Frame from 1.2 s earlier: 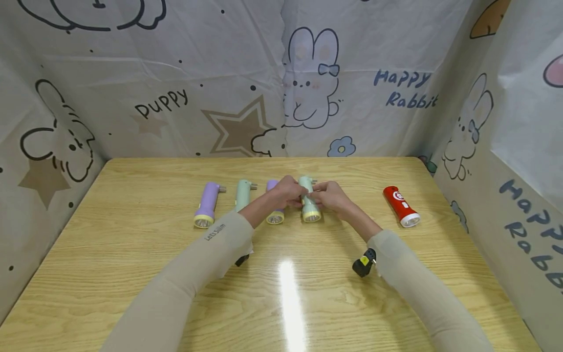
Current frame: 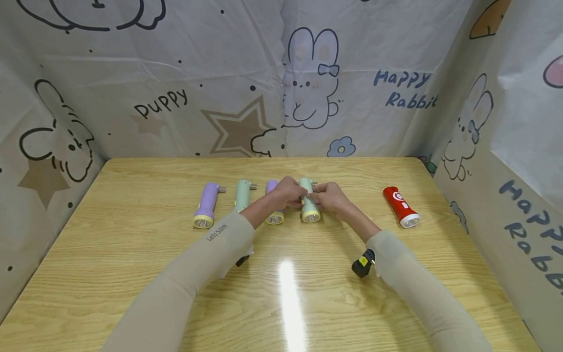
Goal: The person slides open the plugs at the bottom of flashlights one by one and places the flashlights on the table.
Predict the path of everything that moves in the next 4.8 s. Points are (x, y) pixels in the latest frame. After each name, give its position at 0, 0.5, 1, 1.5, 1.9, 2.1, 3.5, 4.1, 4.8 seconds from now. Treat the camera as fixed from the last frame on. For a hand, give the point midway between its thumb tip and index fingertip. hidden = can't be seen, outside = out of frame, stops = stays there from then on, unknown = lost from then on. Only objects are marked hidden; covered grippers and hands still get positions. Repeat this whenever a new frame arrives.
right hand: (303, 192) (303, 192) (303, 192) (303, 192) (303, 192) (304, 191) (337, 182) (354, 180) (373, 182)

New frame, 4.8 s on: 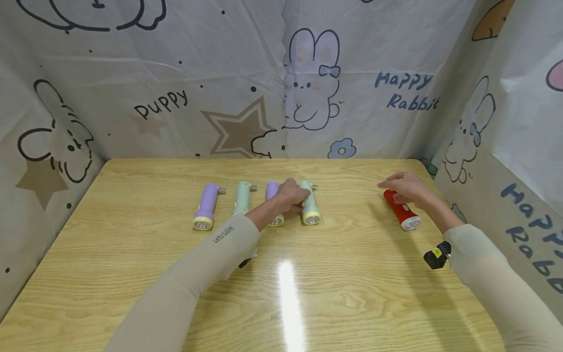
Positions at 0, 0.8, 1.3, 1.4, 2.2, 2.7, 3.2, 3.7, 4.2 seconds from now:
red flashlight: (402, 209) (402, 209) (402, 209) (402, 209) (402, 209) (401, 209) (399, 206) (393, 199) (389, 198)
right hand: (374, 184) (389, 190) (387, 196) (387, 198) (386, 201) (386, 201) (384, 197) (378, 191) (375, 189)

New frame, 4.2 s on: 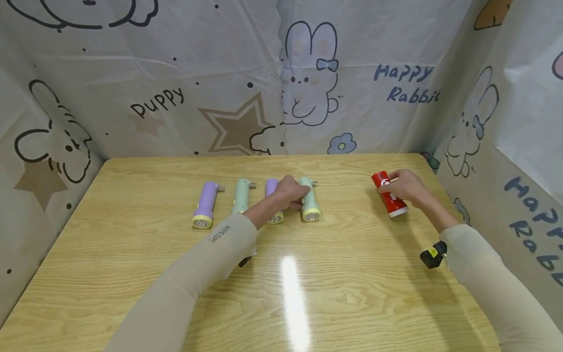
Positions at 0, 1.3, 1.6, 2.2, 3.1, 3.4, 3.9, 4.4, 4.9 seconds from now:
red flashlight: (390, 194) (381, 188) (378, 187) (371, 186) (360, 188) (357, 189) (352, 190) (348, 190) (345, 188)
left hand: (298, 191) (296, 177) (299, 172) (308, 167) (320, 170) (325, 172) (332, 174) stops
right hand: (375, 185) (369, 178) (366, 177) (359, 176) (349, 176) (347, 178) (341, 179) (337, 179) (334, 178)

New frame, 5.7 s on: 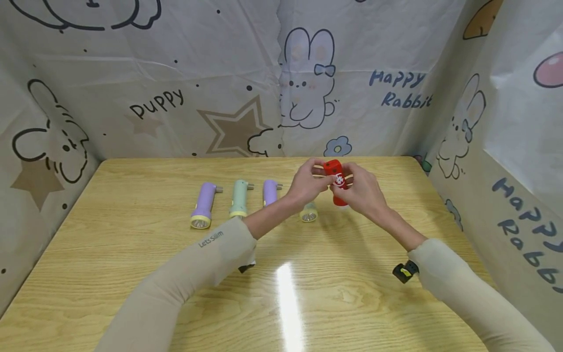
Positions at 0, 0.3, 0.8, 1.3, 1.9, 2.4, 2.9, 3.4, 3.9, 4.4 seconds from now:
left hand: (324, 172) (324, 172) (324, 173) (322, 174) (322, 173) (318, 165) stops

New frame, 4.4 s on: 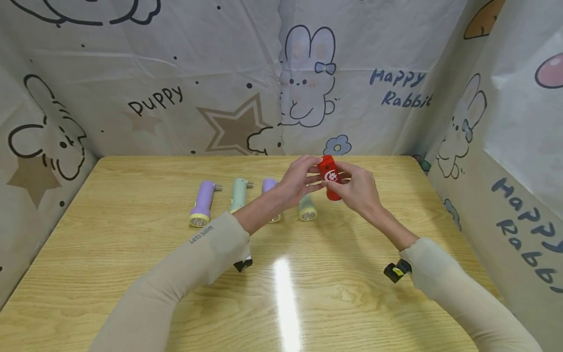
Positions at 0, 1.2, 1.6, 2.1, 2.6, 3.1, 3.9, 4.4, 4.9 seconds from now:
red flashlight: (331, 178) (330, 180) (329, 180) (328, 180) (330, 181) (331, 184) (334, 187) stops
left hand: (315, 161) (316, 161) (316, 161) (315, 160) (317, 169) (318, 172) (322, 173) stops
right hand: (320, 174) (319, 175) (318, 176) (317, 175) (319, 176) (320, 178) (323, 180) (326, 181) (328, 184)

